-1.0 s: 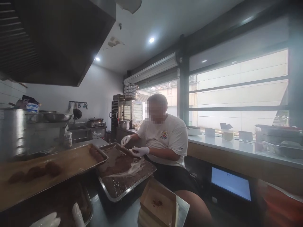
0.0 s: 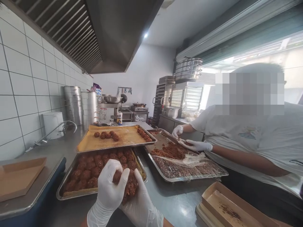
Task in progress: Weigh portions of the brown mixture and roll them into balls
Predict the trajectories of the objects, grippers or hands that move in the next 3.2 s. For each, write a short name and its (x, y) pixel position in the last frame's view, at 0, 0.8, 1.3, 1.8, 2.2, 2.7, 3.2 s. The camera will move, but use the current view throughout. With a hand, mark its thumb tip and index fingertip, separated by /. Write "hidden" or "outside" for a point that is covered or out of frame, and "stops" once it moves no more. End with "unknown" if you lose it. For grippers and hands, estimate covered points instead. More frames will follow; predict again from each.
large lump of brown mixture: (129, 185) (135, 181) (135, 181) (135, 180) (138, 173) (139, 171) (132, 173)
small brown mixture ball: hidden (116, 177) (112, 173) (109, 170) (106, 167) (105, 172) hidden
right hand: (135, 169)/(121, 167) (143, 175)/(132, 168) unknown

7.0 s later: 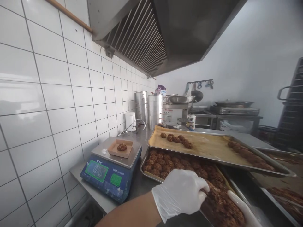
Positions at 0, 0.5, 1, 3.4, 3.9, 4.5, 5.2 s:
large lump of brown mixture: (223, 207) (231, 218) (222, 208) (231, 217) (228, 216) (227, 216) (222, 211)
left hand: (209, 196)/(208, 194) (203, 194)/(214, 201) (159, 160)/(166, 160) (202, 195)/(213, 202) (206, 199)/(213, 194) (199, 186)/(203, 190) (124, 142)/(125, 143)

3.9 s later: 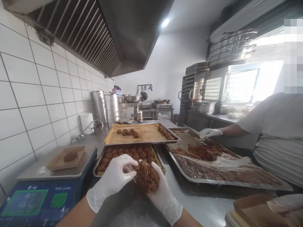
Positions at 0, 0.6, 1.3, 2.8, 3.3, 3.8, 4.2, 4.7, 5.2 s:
large lump of brown mixture: (147, 177) (146, 178) (146, 175) (147, 173) (146, 174) (147, 175) (147, 176) (149, 174) (152, 173)
small brown mixture ball: (71, 156) (71, 156) (71, 156) (71, 156) (74, 150) (69, 147) (110, 156) (120, 145) (129, 133)
left hand: (135, 172)/(139, 166) (132, 165)/(134, 166) (71, 147)/(73, 147) (70, 141)/(73, 143) (80, 148)/(76, 151) (81, 139)/(76, 144) (120, 150)/(115, 154) (132, 133)/(133, 135) (153, 171)/(153, 162)
right hand: (150, 162)/(143, 159) (149, 162)/(142, 161) (148, 162)/(143, 158) (147, 164)/(142, 159) (148, 162)/(143, 158) (149, 162)/(143, 160) (150, 162)/(144, 160) (156, 160)/(147, 158) (156, 162)/(151, 159)

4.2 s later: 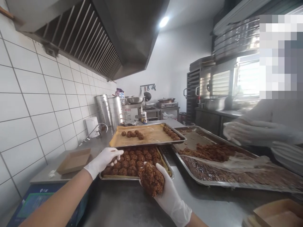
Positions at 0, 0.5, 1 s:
large lump of brown mixture: (152, 179) (154, 177) (157, 175)
small brown mixture ball: (114, 159) (123, 147) (132, 136)
left hand: (124, 153)/(120, 157) (135, 135)/(136, 137) (158, 174)/(157, 165)
right hand: (155, 164)/(148, 163) (160, 162)/(151, 160) (161, 164)/(155, 161)

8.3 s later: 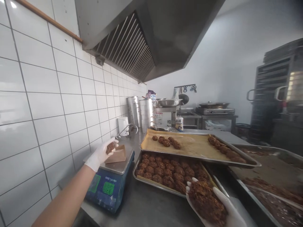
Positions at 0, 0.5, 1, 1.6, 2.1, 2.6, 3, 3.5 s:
large lump of brown mixture: (207, 202) (209, 205) (212, 208) (221, 209) (213, 214) (213, 216) (210, 212) (208, 214)
small brown mixture ball: (111, 148) (142, 182) (157, 182) (196, 149) stops
left hand: (115, 138)/(117, 144) (157, 174)/(155, 174) (165, 170)/(164, 179) (205, 185)/(207, 178) (213, 207)/(215, 206) (209, 205)/(212, 201) (201, 193)/(204, 194) (189, 175)/(184, 186)
right hand: (207, 190)/(198, 180) (209, 191)/(200, 182) (217, 191)/(203, 183) (239, 196)/(208, 181) (215, 195)/(200, 190) unknown

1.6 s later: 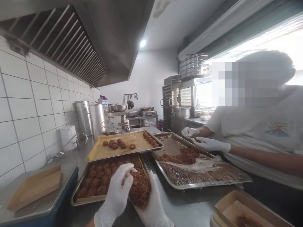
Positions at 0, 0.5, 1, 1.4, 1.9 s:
large lump of brown mixture: (139, 189) (135, 196) (133, 199) (133, 196) (132, 198)
left hand: (130, 174)/(133, 167) (135, 190)/(136, 188) (131, 190)/(133, 186) (128, 182)/(131, 182) (122, 170)/(118, 182)
right hand: (148, 172)/(135, 168) (137, 178)/(129, 179) unknown

